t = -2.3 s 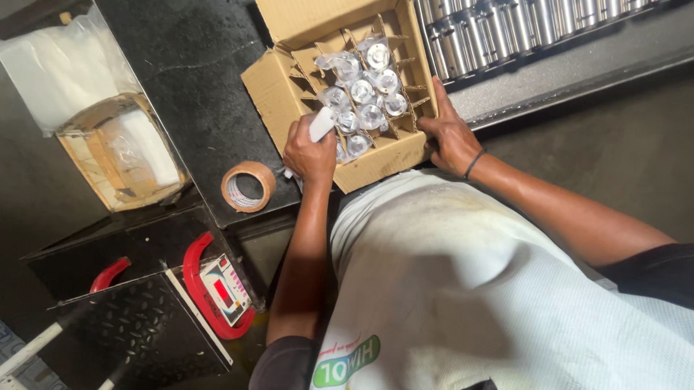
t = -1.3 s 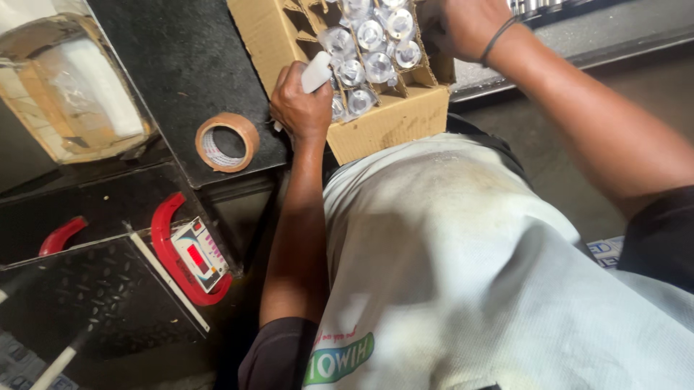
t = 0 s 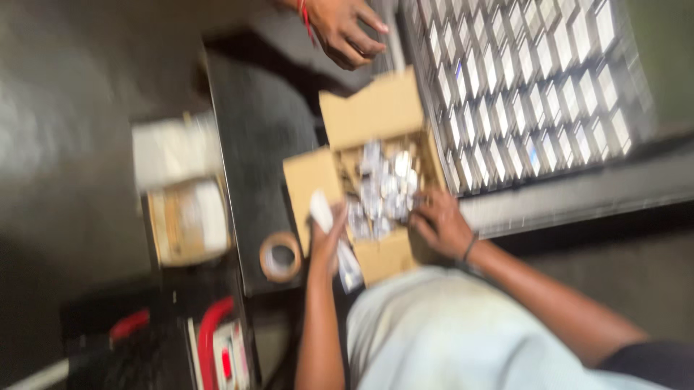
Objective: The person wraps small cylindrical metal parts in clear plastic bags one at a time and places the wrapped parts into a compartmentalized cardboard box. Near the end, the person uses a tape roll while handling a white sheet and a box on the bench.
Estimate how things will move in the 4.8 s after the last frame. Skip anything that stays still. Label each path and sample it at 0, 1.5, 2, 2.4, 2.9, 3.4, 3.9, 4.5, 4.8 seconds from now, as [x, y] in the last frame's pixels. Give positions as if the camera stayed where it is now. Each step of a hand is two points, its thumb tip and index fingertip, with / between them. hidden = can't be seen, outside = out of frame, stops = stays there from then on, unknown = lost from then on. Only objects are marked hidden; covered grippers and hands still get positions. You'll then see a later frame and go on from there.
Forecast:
brown cardboard box with dividers: [382, 190] [401, 193] stops
white folded bundle of plastic bags: [329, 227] [388, 252] [403, 234] [420, 232] [390, 239] [407, 235] [426, 225] [435, 220] [443, 234]
clear plastic bag: hidden [459, 234] [467, 229] [461, 234] [467, 227] [473, 230] [492, 240] [484, 237] [475, 243]
left hand: [345, 212]/[340, 203] [405, 241]/[402, 250] [424, 223]/[418, 233] [441, 223]/[433, 229] [410, 230]/[404, 236] [427, 224]/[420, 230] [453, 221]/[444, 217] [453, 225]/[444, 231] [471, 228]/[467, 237]
right hand: [414, 220]/[415, 212] [454, 221]/[472, 229] [472, 204]/[474, 211] [457, 203]/[450, 201] [477, 207]/[478, 206] [482, 209]/[482, 212] [493, 232]/[483, 217] [485, 214]/[479, 196] [472, 240]/[459, 213]

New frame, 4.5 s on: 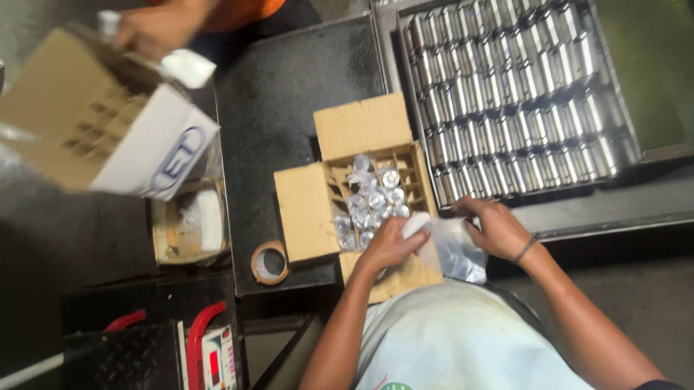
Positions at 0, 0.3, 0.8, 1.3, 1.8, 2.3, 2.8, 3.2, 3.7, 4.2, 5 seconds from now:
white folded bundle of plastic bags: [412, 230] [420, 243] [367, 244] [398, 236] [379, 247] [344, 283] [362, 250] [407, 215] [367, 223] [414, 230] [357, 264]
clear plastic bag: [455, 247] [442, 251] [394, 224] [414, 212] [405, 240] [348, 212] [344, 208] stops
steel cylinder: hidden hidden [543, 183] [460, 239] [411, 236] [349, 214] [344, 208] stops
clear plastic bag: hidden hidden hidden hidden hidden hidden hidden [419, 225] [397, 206] [383, 218] [372, 179]
steel cylinder: hidden hidden hidden hidden hidden hidden hidden hidden [515, 177] [406, 209] [372, 179]
left hand: [429, 235]/[421, 240] [446, 238]/[443, 247] [383, 235]/[376, 238] [410, 232]/[404, 227] [386, 231]/[389, 222] [336, 259]/[340, 254] [353, 228]/[358, 218] [417, 216]/[407, 214] [386, 216]/[380, 222] [415, 221]/[417, 223] [354, 246]/[360, 240]
right hand: [463, 225]/[458, 208] [442, 249]/[432, 222] [521, 184]/[539, 182] [487, 231]/[475, 247] [418, 234]/[410, 226] [351, 228]/[342, 215] [368, 234]/[369, 224] [420, 233]/[412, 202] [494, 188]/[519, 189] [416, 219]/[411, 194] [365, 189]/[377, 168]

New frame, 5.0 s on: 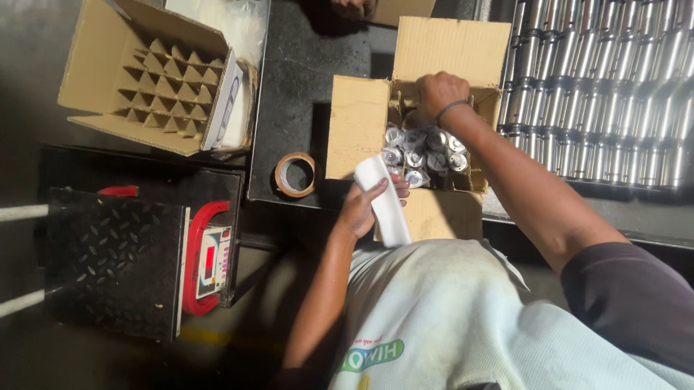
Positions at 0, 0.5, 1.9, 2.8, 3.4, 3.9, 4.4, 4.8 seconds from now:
white folded bundle of plastic bags: [382, 199] [395, 179] [381, 190] [361, 212] [359, 186] [386, 168] [418, 166] [421, 163]
clear plastic bag: hidden [442, 168] [418, 168] [400, 118] hidden hidden hidden hidden
steel cylinder: hidden hidden [425, 168] [405, 121] hidden hidden hidden hidden
clear plastic bag: hidden hidden hidden hidden hidden [416, 164] [444, 157] [449, 150]
steel cylinder: hidden hidden hidden hidden hidden hidden [507, 152] [472, 172]
left hand: [385, 180]/[391, 176] [419, 155]/[420, 157] [378, 149]/[383, 160] [356, 177]/[359, 186] [370, 166]/[372, 155] [421, 170]/[416, 167] [439, 166]/[425, 166] [440, 162]/[433, 165]
right hand: [410, 126]/[429, 106] [454, 158]/[461, 159] [425, 146]/[414, 152] [383, 125]/[380, 116] [379, 137]/[385, 122] [429, 181]/[438, 155] [478, 163]/[500, 165] [490, 186]/[476, 184]

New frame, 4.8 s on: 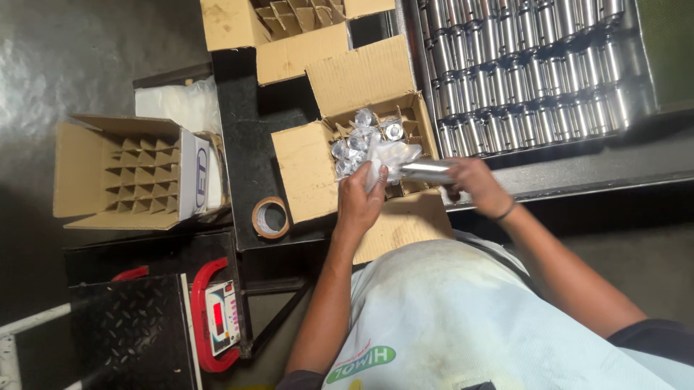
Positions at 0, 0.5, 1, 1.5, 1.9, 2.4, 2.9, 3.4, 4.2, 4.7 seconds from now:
white folded bundle of plastic bags: [372, 177] [354, 210] [368, 213] [365, 191] [362, 181] [397, 183] [369, 210] [378, 203] [366, 173] [380, 171]
clear plastic bag: [395, 158] [386, 176] [404, 174] [407, 168] stops
steel cylinder: [428, 170] [405, 183] [404, 177] [407, 168] stops
clear plastic bag: hidden hidden hidden [408, 191] [400, 176] [417, 169] [415, 191] stops
steel cylinder: hidden hidden hidden hidden [495, 132] [432, 182] [417, 191] [412, 188] stops
clear plastic bag: hidden hidden hidden hidden hidden hidden hidden hidden [397, 165] [397, 147]
steel cylinder: hidden hidden hidden hidden hidden hidden hidden hidden [464, 118] [424, 164]
left hand: [388, 171]/[385, 175] [352, 175]/[358, 185] [372, 195]/[381, 192] [387, 169]/[384, 176] [378, 178]/[370, 183] [415, 182]/[415, 170] [372, 176]/[376, 182] [383, 178]/[386, 171] [380, 173]/[371, 170] [397, 171]/[395, 167]
right hand: [446, 179]/[437, 180] [405, 195]/[403, 174] [394, 195]/[400, 183] [415, 177]/[420, 166] [459, 158]/[482, 136] [439, 184]/[439, 174] [420, 198]/[416, 185] [411, 172]/[418, 168] [439, 133]/[455, 127] [450, 165]/[451, 171]

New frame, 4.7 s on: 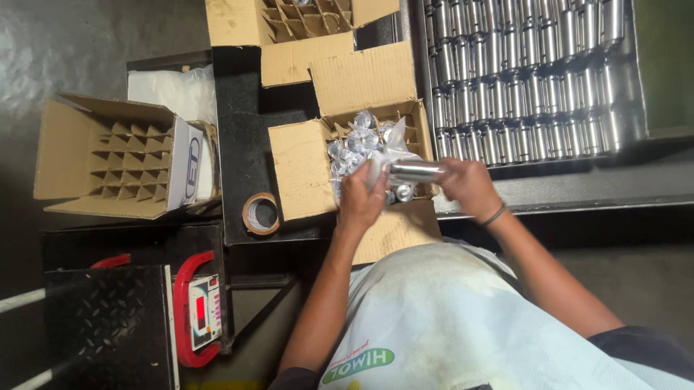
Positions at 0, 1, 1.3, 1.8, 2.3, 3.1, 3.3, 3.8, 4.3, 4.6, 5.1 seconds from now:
white folded bundle of plastic bags: [374, 173] [346, 217] [347, 216] [345, 193] [344, 179] [335, 206] [337, 216] [346, 221] [341, 209] [367, 203] [347, 180]
clear plastic bag: [393, 152] [329, 127] [334, 130] stops
steel cylinder: [418, 170] [332, 131] stops
clear plastic bag: hidden hidden hidden [393, 190] [376, 167] [362, 184] [341, 117] [351, 123] stops
steel cylinder: hidden hidden hidden hidden [461, 104] [375, 184] [355, 130] [353, 127] stops
left hand: [391, 175]/[389, 171] [347, 196]/[356, 191] [351, 196]/[359, 191] [364, 171]/[367, 171] [359, 176]/[353, 183] [328, 175]/[337, 179] [333, 184]/[338, 193] [345, 202]/[353, 193] [344, 189]/[343, 177] [360, 176]/[361, 166] [367, 173]/[361, 174]
right hand: [443, 173]/[443, 178] [329, 135]/[335, 113] [359, 132]/[347, 129] [395, 174]/[404, 160] [443, 118]/[464, 118] [384, 196]/[376, 171] [357, 142]/[363, 116] [360, 135]/[352, 118] [353, 138]/[354, 125] [385, 162]/[386, 164] [414, 154]/[430, 121]

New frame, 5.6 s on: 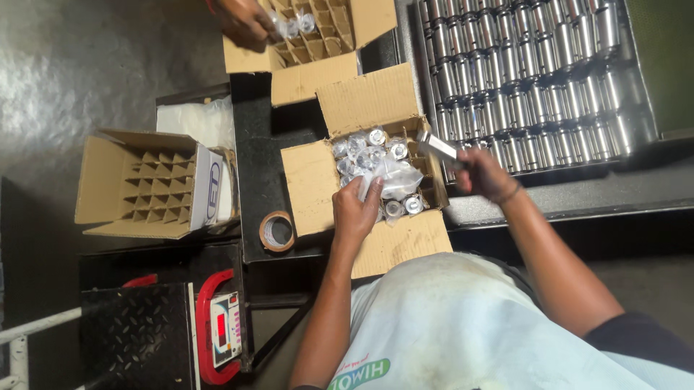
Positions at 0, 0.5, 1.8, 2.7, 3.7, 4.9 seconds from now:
white folded bundle of plastic bags: [365, 191] [366, 216] [382, 188] [386, 197] [390, 223] [385, 188]
clear plastic bag: [395, 178] [400, 191] hidden hidden hidden hidden
steel cylinder: [442, 149] [415, 193] hidden hidden hidden hidden
clear plastic bag: hidden hidden [407, 187] [415, 195] [422, 202] [422, 202]
steel cylinder: hidden hidden hidden [415, 186] [422, 202] [422, 202]
left hand: [379, 178]/[371, 189] [365, 181]/[371, 187] [403, 193]/[402, 193] [392, 169]/[399, 171] [398, 201]/[393, 192] [400, 177]/[393, 182]
right hand: [451, 148]/[448, 170] [418, 198]/[409, 181] [415, 190]/[408, 161] [427, 187]/[417, 179] [417, 202]/[418, 189] [478, 132]/[483, 153]

